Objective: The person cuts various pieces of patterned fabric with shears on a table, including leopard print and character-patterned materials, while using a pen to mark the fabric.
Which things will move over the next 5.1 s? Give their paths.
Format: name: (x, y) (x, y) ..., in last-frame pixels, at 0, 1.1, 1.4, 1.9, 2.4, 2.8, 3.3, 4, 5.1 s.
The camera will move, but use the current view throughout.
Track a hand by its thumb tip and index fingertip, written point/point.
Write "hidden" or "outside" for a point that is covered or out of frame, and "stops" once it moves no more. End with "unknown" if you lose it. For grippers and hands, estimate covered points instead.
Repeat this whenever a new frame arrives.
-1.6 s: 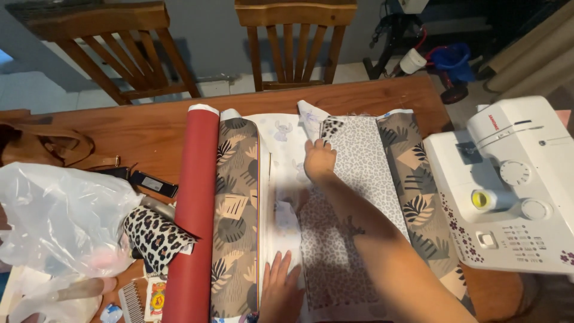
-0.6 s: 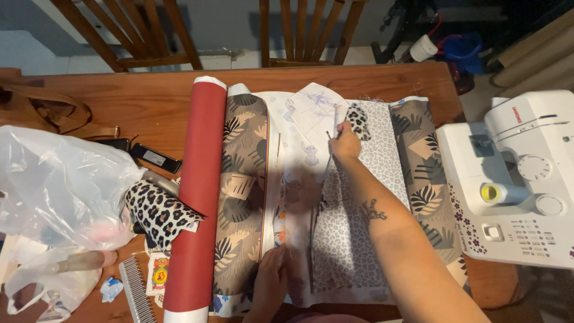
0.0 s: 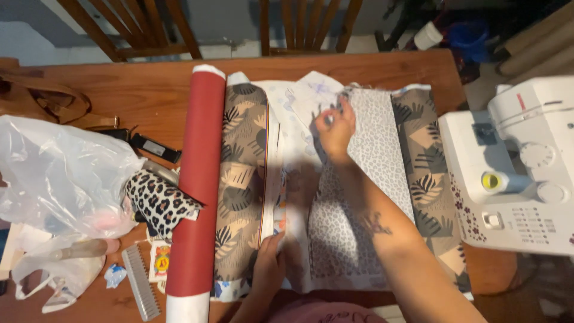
dark slim pen: (317, 114) (362, 223) (361, 223) (362, 226) (363, 227) (364, 231) stops
pale leopard print fabric panel: (361, 179) (331, 180) stops
left hand: (278, 256)/(283, 234) (322, 280)/(314, 259) (330, 276)/(317, 253) (309, 273)/(305, 254) (338, 283)/(324, 258) (338, 281)/(322, 254) (339, 280)/(323, 253) (338, 280)/(323, 253) (328, 272)/(325, 252)
right hand: (324, 120)/(325, 119) (352, 230)/(360, 223) (352, 234)/(358, 231) (353, 238)/(362, 237) (354, 239)/(366, 240) (356, 241)/(369, 244) stops

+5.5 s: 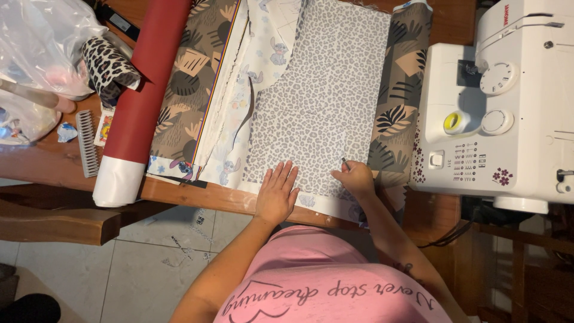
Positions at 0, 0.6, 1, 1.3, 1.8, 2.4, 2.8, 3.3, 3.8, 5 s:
dark slim pen: (345, 164) (345, 164) (345, 164) (345, 164) (345, 164) (345, 165) (345, 164) (350, 162) (344, 178) (355, 151)
left hand: (299, 189)/(297, 167) (299, 188)/(297, 168) (298, 189)/(297, 167) (299, 189)/(297, 167) (291, 183)/(295, 167) (291, 184)/(296, 167) (294, 184)/(298, 168) (321, 156)/(328, 145) (323, 154)/(330, 141) (327, 163)/(337, 150)
right hand: (334, 175)/(341, 177) (333, 174)/(342, 177) (332, 175)/(341, 178) (331, 175)/(341, 178) (332, 175)/(341, 177) (332, 176)/(341, 178) (333, 175)/(342, 177) (333, 173)/(347, 172) (358, 170)/(347, 177) (351, 145)/(352, 140)

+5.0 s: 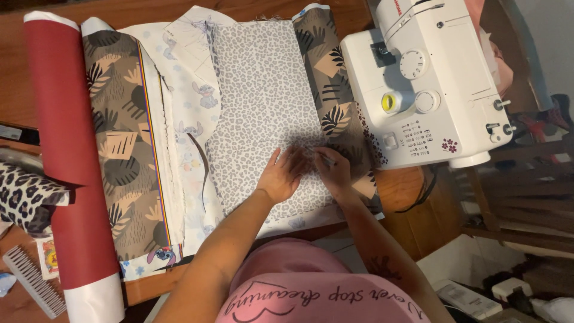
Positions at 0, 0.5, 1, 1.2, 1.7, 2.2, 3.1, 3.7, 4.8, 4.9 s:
dark slim pen: (323, 157) (319, 159) (321, 167) (324, 175) (330, 196) (332, 207) (326, 203) (321, 208) (321, 141) (319, 138)
left hand: (303, 177)/(305, 161) (303, 177)/(306, 161) (301, 180)/(304, 161) (303, 183)/(304, 161) (306, 185)/(305, 161) (306, 185)/(304, 161) (307, 190)/(303, 162) stops
right hand: (317, 153)/(316, 147) (312, 152)/(309, 148) (314, 163)/(314, 161) (315, 168)/(316, 167) (324, 192)/(324, 193) (326, 200)/(325, 204) (319, 199)/(321, 199) (314, 206)/(314, 206) (312, 140)/(315, 140) (311, 137)/(314, 138)

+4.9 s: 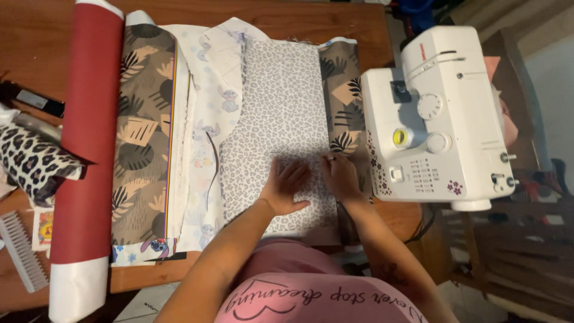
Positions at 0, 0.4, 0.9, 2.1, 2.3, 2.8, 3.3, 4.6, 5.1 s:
dark slim pen: (328, 159) (326, 157) (315, 155) (272, 156) (265, 157) (248, 166) (237, 175) (282, 152) (218, 169)
left hand: (309, 207)/(308, 174) (311, 205)/(310, 173) (311, 203)/(311, 172) (306, 210)/(302, 178) (307, 208)/(298, 183) (305, 211)/(309, 195) (312, 207)/(309, 186) (251, 183)/(223, 170) (250, 187)/(220, 174)
right hand: (321, 157)/(323, 158) (317, 157)/(321, 159) (307, 153)/(314, 161) (262, 154)/(266, 152) (255, 157)/(261, 154) (239, 167)/(242, 163) (231, 176)/(231, 171) (284, 176)/(273, 162) (214, 168)/(213, 167)

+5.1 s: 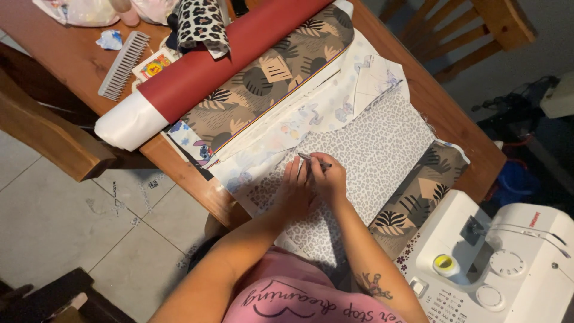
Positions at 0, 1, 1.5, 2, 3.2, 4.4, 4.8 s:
dark slim pen: (314, 161) (307, 164) (293, 181) (281, 191) (287, 194) hidden (357, 203)
left hand: (321, 194)/(314, 166) (315, 203)/(312, 168) (306, 183)/(306, 160) (320, 197)/(316, 167) (321, 196)/(317, 166) (318, 188)/(316, 164) (325, 189)/(322, 161)
right hand: (313, 158)/(312, 156) (302, 160)/(301, 158) (284, 174)/(283, 173) (274, 183)/(274, 181) (275, 192)/(276, 189) (285, 185)/(287, 181) (344, 215)/(343, 201)

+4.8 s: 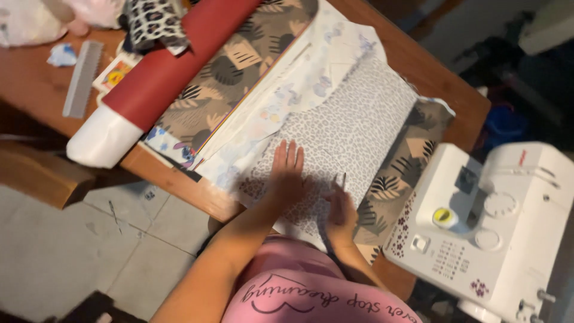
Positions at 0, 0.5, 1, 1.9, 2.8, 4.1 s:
dark slim pen: (343, 184) (321, 205) (340, 250) (325, 253) (282, 227) (288, 229)
left hand: (310, 176)/(301, 148) (309, 195)/(314, 192) (280, 209)/(299, 212) (285, 202)/(313, 226) (295, 207)/(308, 224) (292, 206)/(307, 227)
right hand: (332, 198)/(329, 185) (313, 215)/(316, 206) (333, 247)/(341, 231) (321, 241)/(320, 241) (279, 218)/(280, 221) (280, 219)/(282, 223)

